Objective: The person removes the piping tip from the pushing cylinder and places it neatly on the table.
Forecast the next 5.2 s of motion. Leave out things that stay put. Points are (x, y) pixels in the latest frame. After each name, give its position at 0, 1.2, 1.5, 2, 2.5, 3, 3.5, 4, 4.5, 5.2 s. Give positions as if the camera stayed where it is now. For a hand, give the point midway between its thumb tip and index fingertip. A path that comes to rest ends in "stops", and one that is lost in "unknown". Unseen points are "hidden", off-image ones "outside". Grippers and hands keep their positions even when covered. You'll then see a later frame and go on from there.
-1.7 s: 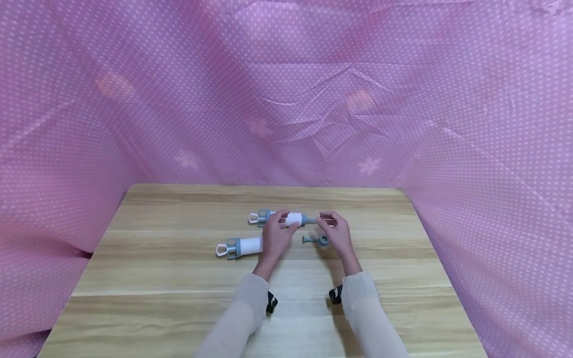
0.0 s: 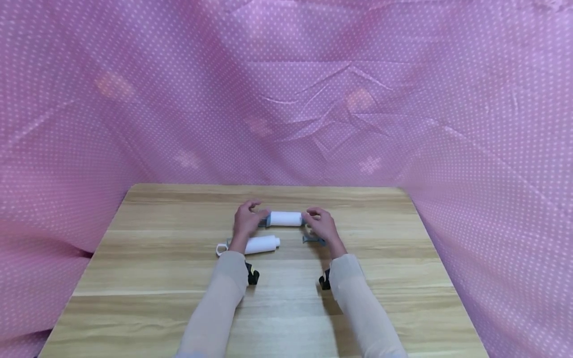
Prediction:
blue-gray screw ring: (303, 219) (305, 214) (306, 212) (309, 217) (312, 220) (314, 217) stops

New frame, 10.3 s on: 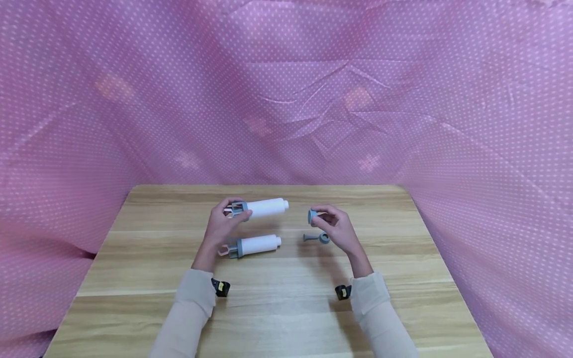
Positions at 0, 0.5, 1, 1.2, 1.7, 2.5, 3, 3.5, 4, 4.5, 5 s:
left hand: (243, 206) (239, 207) (238, 208) (238, 209) (239, 212) (237, 208) (235, 202) (243, 198) (260, 204) (280, 211) (295, 214)

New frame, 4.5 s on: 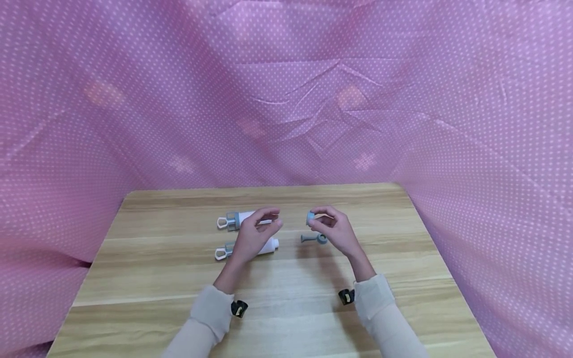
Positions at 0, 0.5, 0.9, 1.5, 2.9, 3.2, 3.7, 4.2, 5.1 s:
blue-gray screw ring: (310, 218) (301, 222) stops
left hand: (276, 214) (291, 217) (296, 220) stops
right hand: (306, 218) (296, 225) (296, 226) (296, 226) (308, 226) stops

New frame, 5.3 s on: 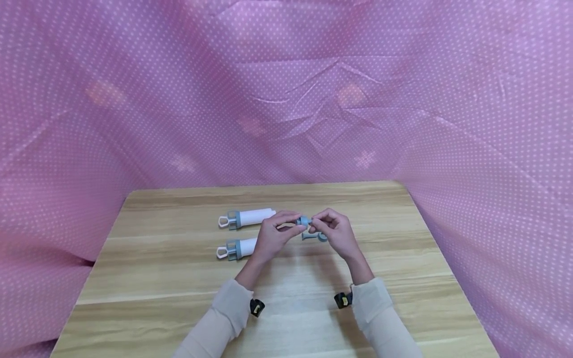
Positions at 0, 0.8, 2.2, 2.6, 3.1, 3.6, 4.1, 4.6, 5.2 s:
blue-gray screw ring: (305, 222) (303, 222) (304, 220) (304, 219) (310, 220) (316, 216) (317, 214) stops
blue-gray long piping tip: (310, 222) (298, 222) (298, 221) (297, 220) (299, 221) (297, 218) (299, 213) (303, 209) (304, 208)
left hand: (299, 221) (298, 220) (299, 219) (299, 217) (298, 216) (292, 213) (291, 209) (296, 206) (295, 205)
right hand: (309, 221) (304, 222) (301, 219) (300, 218) (307, 218) (311, 215) (312, 213) stops

